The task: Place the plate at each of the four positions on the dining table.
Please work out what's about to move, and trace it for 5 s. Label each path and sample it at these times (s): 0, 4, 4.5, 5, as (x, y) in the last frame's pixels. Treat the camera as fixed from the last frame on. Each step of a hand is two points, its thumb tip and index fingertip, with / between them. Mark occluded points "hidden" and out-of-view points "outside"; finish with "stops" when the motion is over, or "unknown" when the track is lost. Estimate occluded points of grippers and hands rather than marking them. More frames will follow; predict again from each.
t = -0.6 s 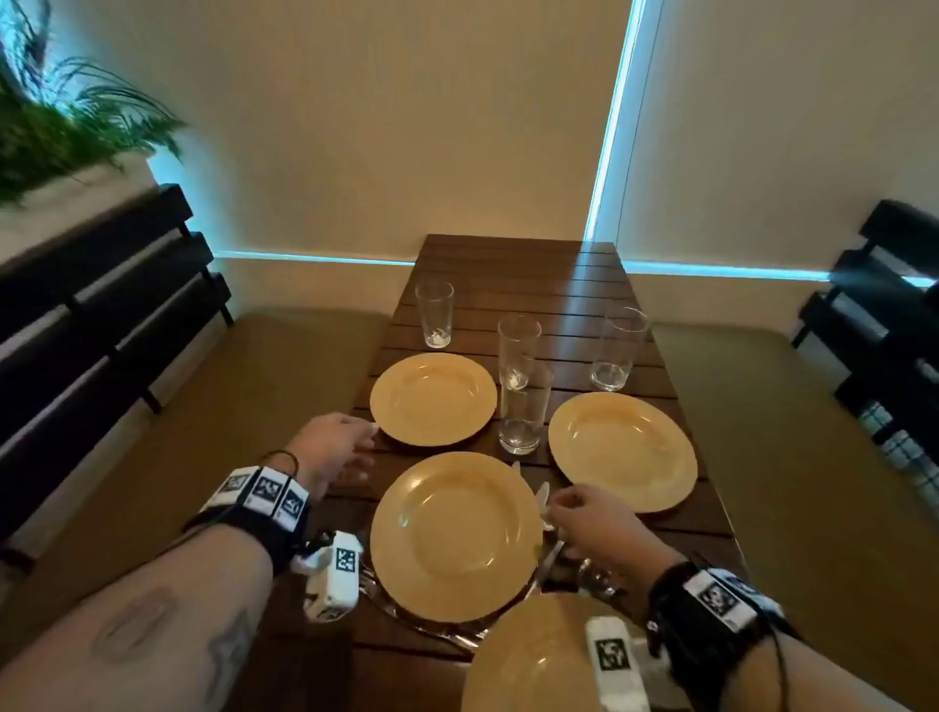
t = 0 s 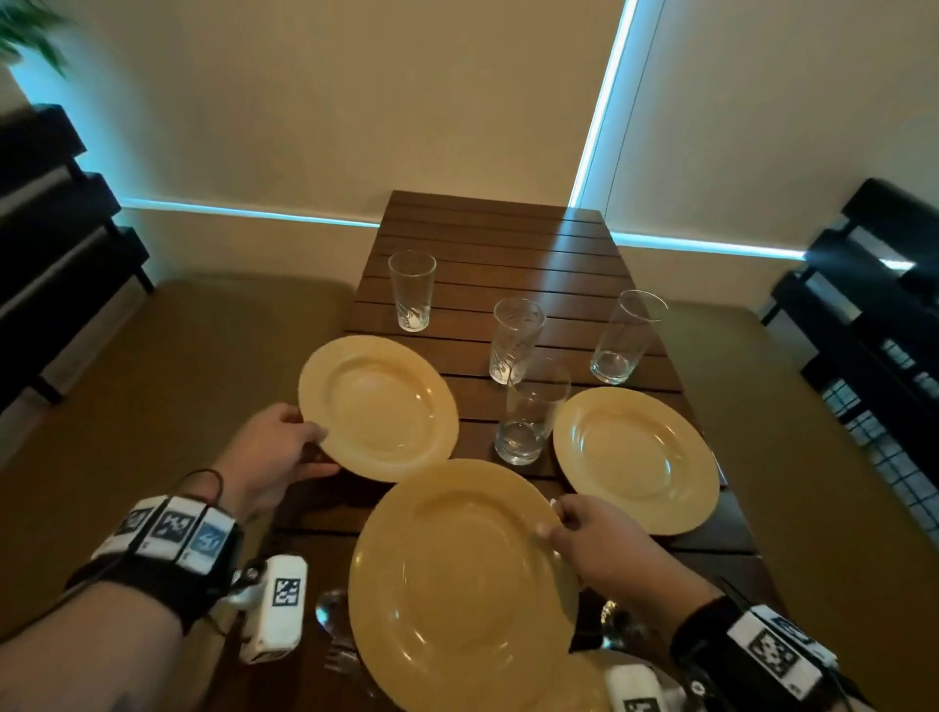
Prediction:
yellow plate: (587, 687) outside outside hidden
left hand: (322, 435)/(319, 423) outside outside unknown

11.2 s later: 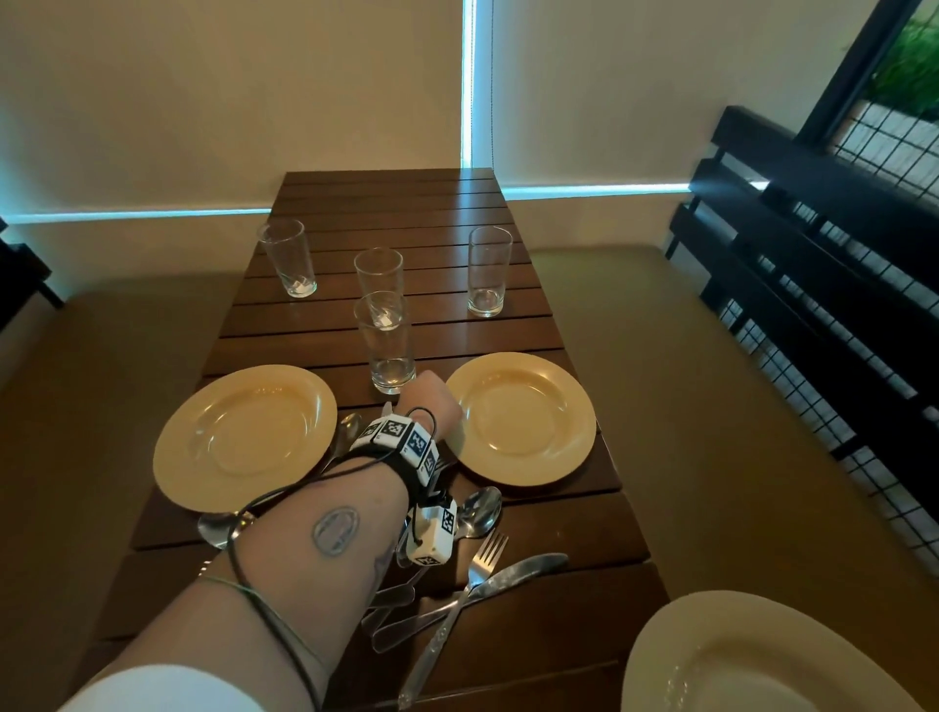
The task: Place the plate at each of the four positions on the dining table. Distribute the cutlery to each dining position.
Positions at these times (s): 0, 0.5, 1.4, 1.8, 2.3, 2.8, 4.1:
silver spoon: (220, 529) (220, 529) (220, 529) (220, 529) (220, 529) (220, 529) (231, 561)
silver fork: (380, 486) (380, 486) (380, 486) (380, 486) (380, 486) (380, 486) (343, 548)

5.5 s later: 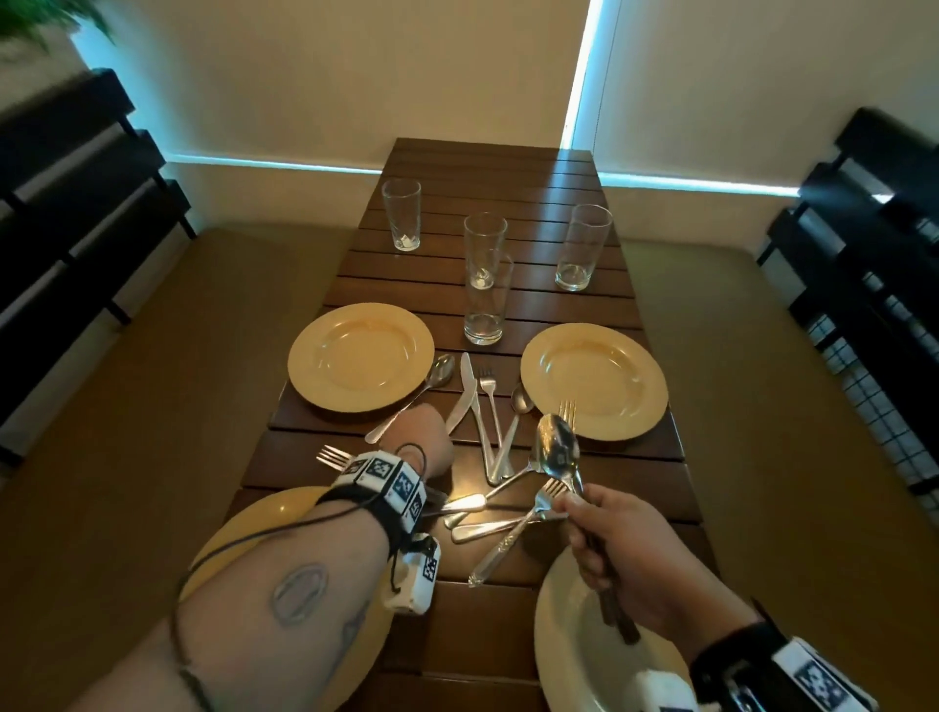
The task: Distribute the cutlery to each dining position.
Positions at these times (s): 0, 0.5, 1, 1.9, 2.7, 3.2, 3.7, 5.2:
bunch of silver cutlery: (584, 506) (579, 469) (547, 416) (565, 415) (547, 420) (542, 414) (577, 416) (557, 413)
silver table knife: (459, 411) (459, 397) (447, 397) (470, 396) (491, 381) hidden hidden hidden
silver spoon: (415, 393) (415, 393) (415, 393) (454, 388) (513, 394) hidden hidden hidden
silver knife and fork: (483, 414) (483, 414) (483, 414) (483, 414) (483, 414) (483, 414) (483, 384) (512, 383)
left hand: (446, 442)/(437, 437) (460, 414)/(457, 423) (414, 418)/(422, 424) (441, 416)/(444, 414) (517, 412)/(512, 413) (541, 414)/(544, 421) (512, 419)/(471, 411) (521, 408)/(523, 403)
right hand: (569, 500)/(548, 508) (569, 454)/(549, 462) (537, 408)/(518, 419) (557, 414)/(538, 427) (542, 416)/(519, 414) (550, 409)/(519, 432) (566, 421)/(553, 437) (540, 420)/(522, 420)

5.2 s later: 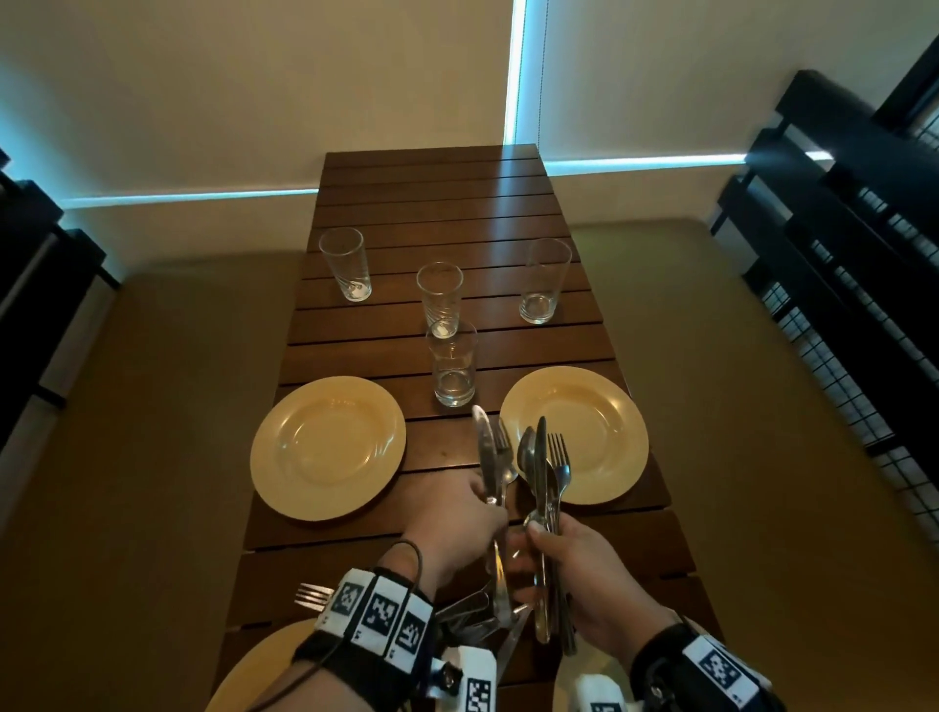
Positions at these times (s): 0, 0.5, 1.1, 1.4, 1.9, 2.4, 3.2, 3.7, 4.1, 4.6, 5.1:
bunch of silver cutlery: (546, 514) (566, 523) (619, 538) (604, 536) (610, 538) (582, 532) (618, 481) (668, 391) (633, 403) (646, 491) (647, 534)
silver spoon: hidden (508, 472) (500, 514) hidden hidden hidden hidden hidden hidden hidden hidden
silver spoon: (521, 547) (521, 547) (521, 547) (521, 547) (502, 520) (527, 500) hidden hidden hidden hidden hidden
silver fork and knife: (512, 628) (512, 628) (512, 628) (512, 628) (512, 628) (512, 628) (512, 628) (512, 628) (512, 628) (536, 584) (525, 578)
left hand: (508, 518)/(510, 512) (521, 497)/(530, 500) (475, 540)/(474, 552) (525, 568)/(498, 540) (479, 544)/(485, 548) (539, 502)/(534, 510) (531, 510)/(549, 544) (566, 442)/(604, 441) (572, 457)/(607, 455) (557, 605)/(524, 592) (526, 595)/(522, 598)
right hand: (530, 527)/(511, 524) (556, 531)/(540, 533) (591, 540)/(590, 560) (571, 532)/(572, 557) (580, 529)/(581, 553) (562, 512)/(539, 549) (589, 477)/(585, 506) (601, 385)/(602, 408) (562, 415)/(568, 425) (611, 471)/(611, 499) (616, 511)/(628, 558)

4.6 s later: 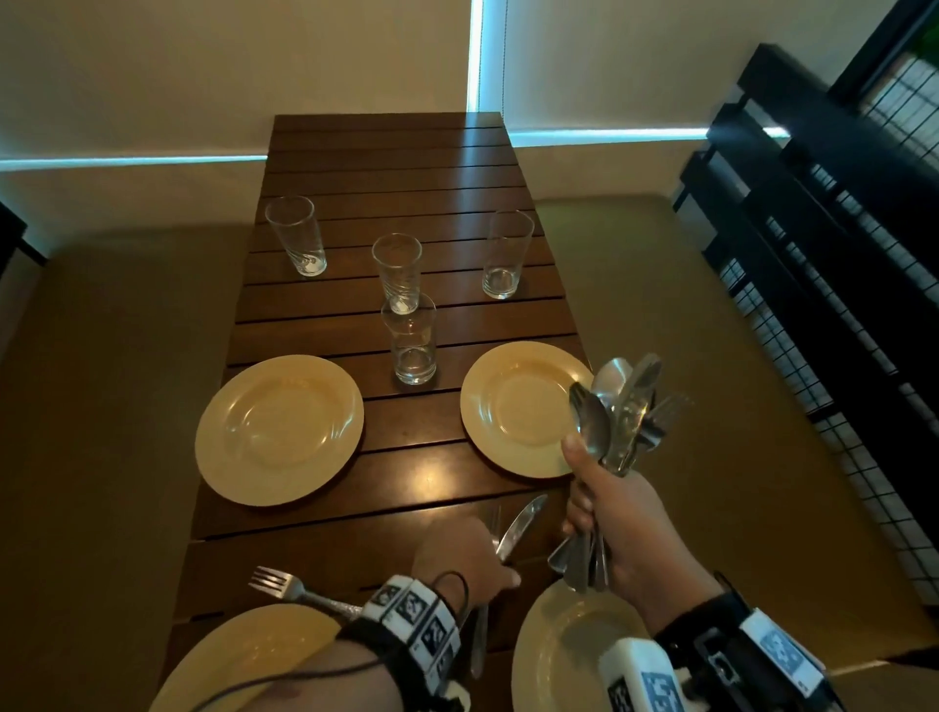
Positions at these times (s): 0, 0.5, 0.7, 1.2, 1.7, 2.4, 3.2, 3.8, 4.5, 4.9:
bunch of silver cutlery: (602, 462) (602, 504) (588, 500) (531, 503) (494, 528) (516, 530) (530, 531) (540, 527) (535, 518) (532, 511)
silver fork and knife: (496, 558) (486, 553) (467, 544) (497, 525) hidden hidden hidden hidden hidden hidden
silver fork and knife: (305, 595) (305, 595) (305, 595) (305, 595) (305, 595) (351, 612) (391, 564) (403, 545) (414, 503) (417, 520)
left hand: (517, 577)/(484, 566) (486, 568)/(483, 571) (474, 551)/(476, 564) (512, 526)/(513, 535) (499, 527)/(480, 535) (366, 601)/(368, 603) (423, 579)/(428, 574) (452, 584)/(436, 580) (406, 539)/(410, 542) (422, 536)/(423, 539)
right hand: (567, 444)/(567, 471) (573, 483)/(584, 529) (560, 479)/(560, 513) (495, 485)/(473, 506) (464, 503)/(446, 525) (483, 504)/(489, 520) (491, 518)/(493, 514) (500, 516)/(505, 513) (497, 510)/(500, 507) (502, 497)/(498, 496)

